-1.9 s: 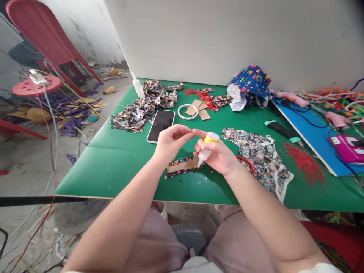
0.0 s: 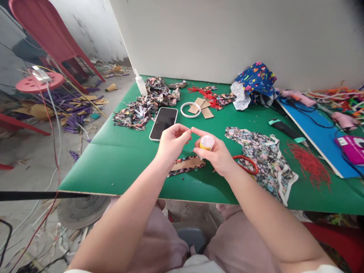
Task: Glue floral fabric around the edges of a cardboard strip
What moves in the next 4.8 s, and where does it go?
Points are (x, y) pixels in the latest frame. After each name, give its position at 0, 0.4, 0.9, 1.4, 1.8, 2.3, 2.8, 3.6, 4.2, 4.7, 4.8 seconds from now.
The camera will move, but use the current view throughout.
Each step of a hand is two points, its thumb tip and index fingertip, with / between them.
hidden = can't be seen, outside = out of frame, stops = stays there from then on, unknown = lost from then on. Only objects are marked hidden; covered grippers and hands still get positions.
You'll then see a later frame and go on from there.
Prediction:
right hand: (193, 150)/(191, 129) (196, 147)/(194, 128) (193, 150)/(191, 130) (197, 147)/(194, 128) (203, 142)/(198, 127) (195, 149)/(194, 129) stops

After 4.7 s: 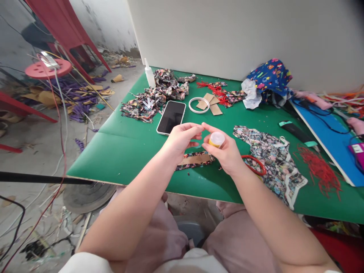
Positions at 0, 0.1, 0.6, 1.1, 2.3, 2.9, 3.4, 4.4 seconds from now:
white glue bottle with yellow label: (216, 141) (216, 141) (217, 140) (225, 143) (223, 136) (222, 132) (226, 136) (227, 140)
left hand: (205, 127)/(203, 130) (205, 127)/(202, 131) (205, 128)/(203, 131) (209, 126)/(211, 119) (219, 150)/(216, 146) (223, 151)/(224, 144) (215, 150)/(215, 146) (215, 190)/(216, 184)
right hand: (202, 145)/(202, 124) (202, 145)/(201, 124) (203, 144)/(202, 125) (225, 134)/(208, 126) (228, 126)/(218, 130) (227, 132)/(222, 126) (216, 139)/(217, 134) (227, 134)/(224, 137)

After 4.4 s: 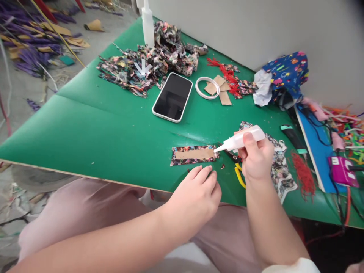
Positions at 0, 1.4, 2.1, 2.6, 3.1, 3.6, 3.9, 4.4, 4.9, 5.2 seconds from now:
white glue bottle with yellow label: (242, 139) (239, 141) (238, 146) stops
left hand: (216, 192)/(216, 184) (217, 189)/(217, 176) stops
right hand: (246, 132)/(238, 135) (233, 138)/(233, 137) (232, 144)/(231, 144) (232, 144)/(231, 145) (230, 144)/(231, 147) (231, 144)/(231, 146) (231, 144)/(232, 145) (231, 143)/(231, 144) (228, 145)/(231, 145) (229, 147)/(231, 145)

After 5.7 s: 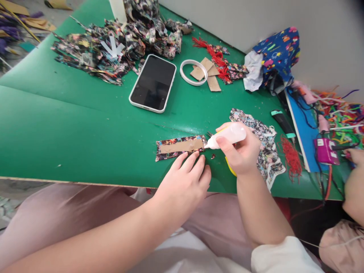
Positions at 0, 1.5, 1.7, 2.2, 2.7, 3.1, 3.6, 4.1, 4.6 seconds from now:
white glue bottle with yellow label: (227, 136) (224, 126) (225, 126) (224, 126) (229, 126) (226, 125) (225, 125) (226, 127) (225, 128)
right hand: (215, 138)/(218, 135) (211, 129)/(217, 124) (211, 129)/(218, 124) (212, 127)/(219, 124) (218, 127)/(223, 121) (213, 127)/(220, 122) (213, 128)/(219, 122) (212, 129)/(219, 125) (214, 130)/(219, 127)

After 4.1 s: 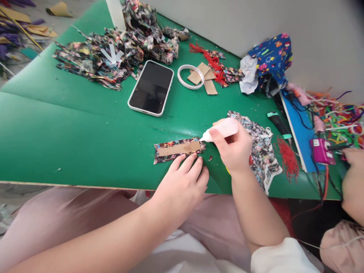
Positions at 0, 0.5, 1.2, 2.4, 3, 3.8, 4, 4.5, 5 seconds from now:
white glue bottle with yellow label: (221, 130) (221, 131) (219, 131) (220, 135) (221, 139) (223, 137) (228, 131) (243, 116) (229, 124)
cardboard strip edged with floral fabric: (179, 149) (179, 149) (179, 149) (179, 149) (179, 149) (179, 149) (179, 149) (186, 148) (195, 150)
left hand: (206, 182)/(205, 169) (206, 182)/(205, 169) (206, 182)/(205, 170) (206, 183)/(205, 170) (206, 183)/(205, 170) (205, 181)/(205, 170) (205, 178)/(203, 171) (188, 154)/(183, 141) (212, 153)/(198, 148)
right hand: (209, 131)/(215, 128) (210, 133)/(215, 129) (208, 134)/(213, 127) (209, 138)/(215, 133) (207, 142)/(213, 139) (210, 141)/(214, 137) (215, 133)/(219, 126) (235, 124)/(241, 111) (216, 133)/(230, 113)

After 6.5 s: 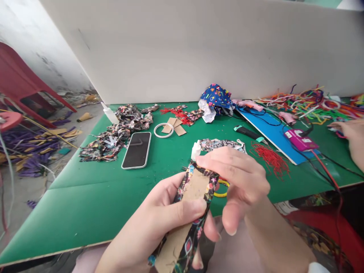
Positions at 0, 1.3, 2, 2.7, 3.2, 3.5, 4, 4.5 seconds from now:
cardboard strip edged with floral fabric: (185, 218) (193, 226) (191, 230) (185, 242) (181, 254) stops
left hand: (213, 200)/(216, 189) (216, 218)/(217, 219) (223, 219)/(216, 215) (214, 217)/(210, 208) (213, 228)/(211, 217) (213, 235)/(216, 224) (212, 233)/(215, 221) (212, 236)/(215, 224)
right hand: (220, 241)/(205, 169) (231, 255)/(187, 172) (221, 227)/(202, 176) (217, 194)/(201, 178) (216, 208)/(201, 186) (219, 214)/(204, 192) stops

